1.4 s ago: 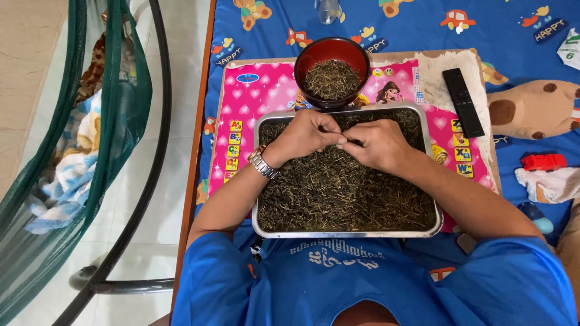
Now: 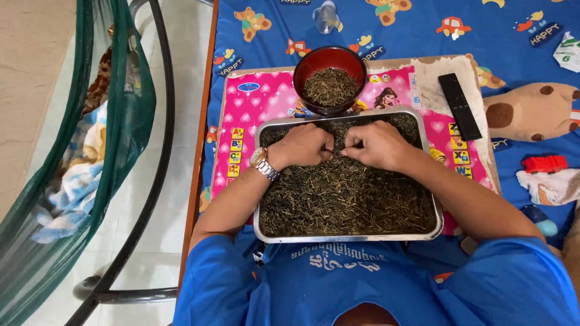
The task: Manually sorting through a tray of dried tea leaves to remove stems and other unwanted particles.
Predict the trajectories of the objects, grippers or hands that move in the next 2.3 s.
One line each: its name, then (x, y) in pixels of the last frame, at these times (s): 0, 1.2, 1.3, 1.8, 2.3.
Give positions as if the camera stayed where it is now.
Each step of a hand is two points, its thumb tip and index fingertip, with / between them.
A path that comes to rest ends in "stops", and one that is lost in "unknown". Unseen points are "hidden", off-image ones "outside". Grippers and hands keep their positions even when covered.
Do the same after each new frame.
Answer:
small dried tea stem: hidden (340, 145) (340, 143) (330, 111) hidden
left hand: (330, 158)/(328, 154) (337, 152)/(339, 147) (337, 149)/(339, 147) (327, 114)/(329, 114) (330, 143)/(330, 144)
right hand: (347, 154)/(350, 148) (347, 147)/(346, 147) (346, 143)/(344, 142) (345, 143)/(343, 138) (342, 161)/(347, 155)

